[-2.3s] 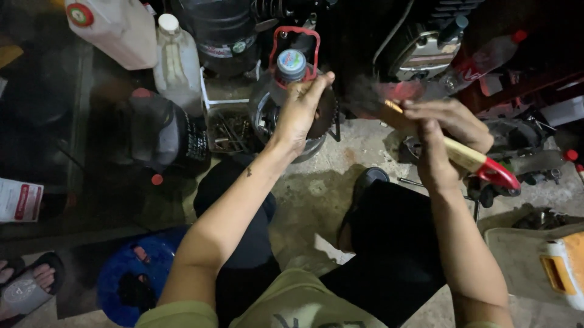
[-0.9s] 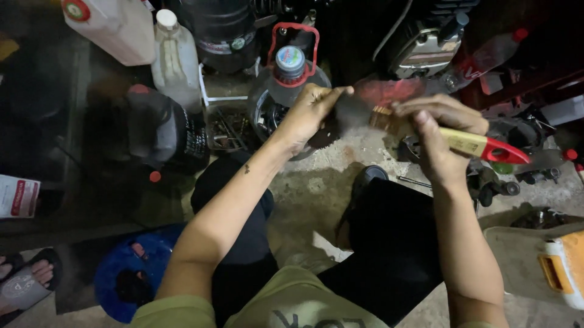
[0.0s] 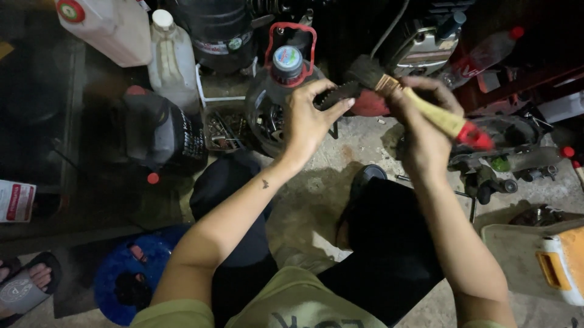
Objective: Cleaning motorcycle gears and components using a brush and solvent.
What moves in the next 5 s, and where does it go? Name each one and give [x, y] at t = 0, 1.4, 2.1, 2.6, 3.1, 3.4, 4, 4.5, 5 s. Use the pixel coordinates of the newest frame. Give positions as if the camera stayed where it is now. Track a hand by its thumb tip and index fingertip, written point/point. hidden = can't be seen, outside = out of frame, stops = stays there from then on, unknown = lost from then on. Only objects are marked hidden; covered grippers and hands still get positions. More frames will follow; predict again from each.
paintbrush with red-tipped wooden handle: [420, 104] [451, 117] [443, 117] [429, 107] [427, 108] [429, 111] [432, 114] [426, 109] [424, 113]
small round metal gear: [336, 95] [319, 170] [294, 185] [303, 177] [299, 178] [295, 180] stops
fan-shaped sector gear with shaft: hidden [281, 135] [281, 135] [281, 135] [281, 135] [281, 135] hidden hidden [280, 120]
left hand: [352, 103]/[342, 96] [311, 166]/[315, 161] [293, 181]/[293, 176] [303, 170]/[300, 177] [306, 184]/[306, 183] [317, 165]/[311, 167] [288, 134]/[285, 133] [283, 125]/[286, 130] [260, 122]/[266, 125]
right hand: [387, 92]/[402, 80] [424, 98]/[429, 93] [419, 100]/[426, 95] [406, 91]/[417, 90] [402, 93]/[411, 90] [401, 90]/[411, 88] [403, 92]/[411, 88] [400, 88]/[403, 87] [400, 92]/[405, 90]

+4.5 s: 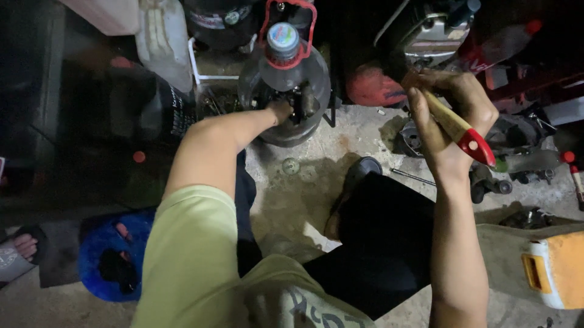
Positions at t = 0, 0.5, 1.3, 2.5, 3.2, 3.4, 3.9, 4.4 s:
paintbrush with red-tipped wooden handle: [440, 111] [438, 115] [474, 91] [319, 140] [328, 145] [321, 156] [360, 152] [380, 156]
fan-shaped sector gear with shaft: hidden [280, 106] [354, 60] [296, 73] [276, 71] [285, 83] [304, 95] [316, 104]
left hand: [283, 111]/[286, 116] [258, 107]/[265, 110] [350, 65]/[340, 51] [270, 37]/[290, 51] [229, 56]/[271, 43] [223, 65]/[279, 52] [252, 73]/[308, 64] [261, 76]/[316, 61]
right hand: [413, 85]/[418, 84] [414, 90]/[419, 88] [462, 62]/[464, 65] [292, 120]/[289, 111] [305, 114]/[300, 106] [295, 134]/[291, 123] [335, 119]/[329, 112] [350, 120]/[347, 112]

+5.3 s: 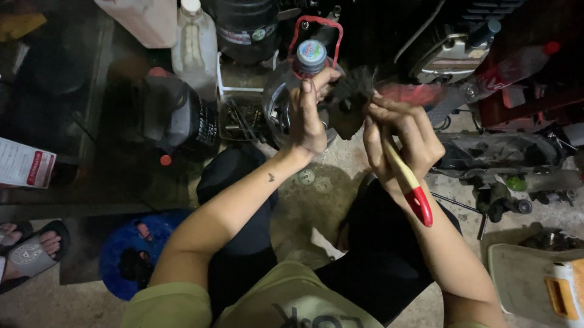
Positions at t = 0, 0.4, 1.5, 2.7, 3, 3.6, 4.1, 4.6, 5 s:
paintbrush with red-tipped wooden handle: [394, 157] [380, 160] [366, 158] [349, 173] [380, 163] [433, 130] [420, 140] [447, 121] [446, 121]
fan-shaped sector gear with shaft: [345, 108] [338, 101] [325, 92] [332, 97] [321, 84] [334, 113] [336, 117] [337, 118] [333, 106]
left hand: [304, 82]/[347, 75] [301, 78]/[345, 78] [288, 69]/[312, 67] [298, 67]/[328, 82] [285, 52]/[308, 68] [336, 74]/[345, 80] [338, 82]/[345, 79] [346, 83]/[354, 75] [335, 70]/[336, 75]
right hand: [371, 117]/[370, 111] [358, 135]/[357, 124] [349, 130]/[348, 128] [324, 153]/[327, 143] [356, 138]/[360, 129] [405, 103]/[412, 102] [380, 123]/[383, 121] [419, 95]/[424, 96] [407, 100]/[405, 102]

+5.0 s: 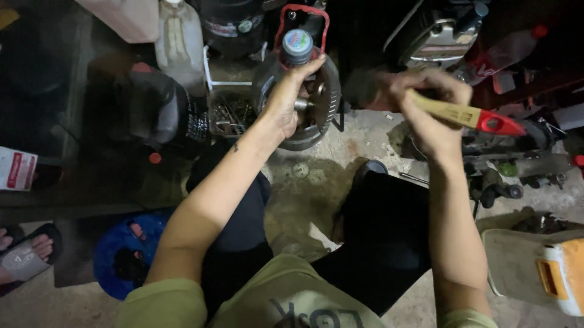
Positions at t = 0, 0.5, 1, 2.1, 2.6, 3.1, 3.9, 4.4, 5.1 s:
paintbrush with red-tipped wooden handle: [436, 108] [414, 114] [422, 110] [355, 133] [378, 131] [418, 102] [438, 98] [373, 108] [388, 103]
fan-shaped sector gear with shaft: [322, 97] [318, 95] [316, 91] [326, 83] [322, 75] [325, 77] [319, 73] [336, 87] [339, 92]
left hand: [323, 60]/[324, 65] [311, 53]/[313, 55] [304, 52]/[310, 60] [316, 62]/[316, 55] [307, 60]/[303, 58] [319, 67]/[304, 63] [308, 64]/[306, 59] [322, 73]/[321, 70] [337, 93]/[325, 56]
right hand: [396, 88]/[394, 90] [371, 98]/[370, 98] [384, 92]/[384, 91] [329, 109]/[328, 105] [343, 114]/[342, 114] [385, 79]/[380, 79] [389, 81]/[386, 84] [330, 111]/[347, 90] [345, 99]/[353, 89]

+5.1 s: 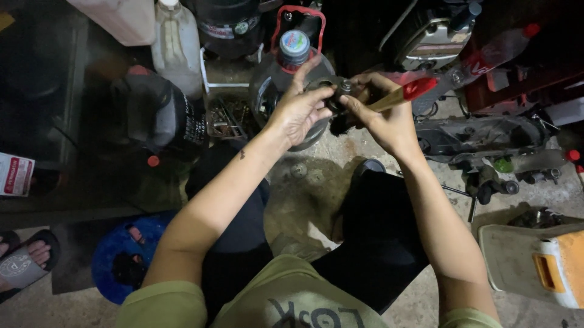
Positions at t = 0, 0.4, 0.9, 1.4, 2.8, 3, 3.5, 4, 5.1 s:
paintbrush with red-tipped wooden handle: [383, 103] [389, 100] [421, 116] [434, 95] [382, 132] [418, 115] [381, 128] [455, 84] [424, 97]
fan-shaped sector gear with shaft: [335, 92] [341, 95] [331, 83] [332, 73] [319, 57] [316, 53] [325, 63] [344, 89] [365, 133]
left hand: [333, 93]/[321, 56] [345, 81]/[345, 74] [338, 71]/[334, 70] [343, 71]/[338, 69] [335, 67]/[331, 50] [332, 65]/[329, 48] [338, 74]/[331, 57] [343, 96]/[347, 76] [374, 133]/[381, 114]
right hand: [342, 99]/[349, 89] [345, 92]/[351, 82] [390, 87]/[382, 99] [406, 69]/[403, 84] [363, 98]/[369, 120] [417, 79]/[406, 88] [372, 92]/[370, 110] [443, 53]/[437, 63] [375, 108]/[383, 112]

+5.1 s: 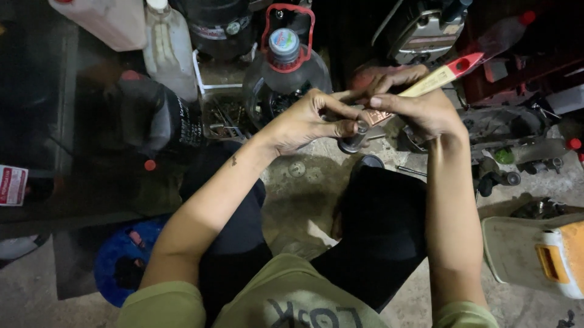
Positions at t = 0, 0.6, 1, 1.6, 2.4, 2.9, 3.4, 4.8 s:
paintbrush with red-tipped wooden handle: [412, 91] [396, 104] [404, 109] [384, 111] [390, 115] [376, 124] [420, 97] [334, 133]
fan-shaped sector gear with shaft: [354, 129] [329, 85] [322, 80] [317, 76] [321, 89] [321, 93] [313, 78] [319, 69]
left hand: [362, 130]/[369, 110] [337, 78]/[339, 65] [321, 70]/[325, 65] [316, 83]/[302, 53] [319, 67]/[321, 61] [322, 74]/[325, 72] [301, 59]/[302, 60] [296, 59]/[308, 60]
right hand: [364, 103]/[372, 107] [364, 78]/[367, 88] [372, 77]/[373, 90] [354, 84]/[354, 87] [346, 99]/[353, 98] [337, 108]/[344, 107] [385, 71]/[388, 75] [313, 114]/[320, 103]

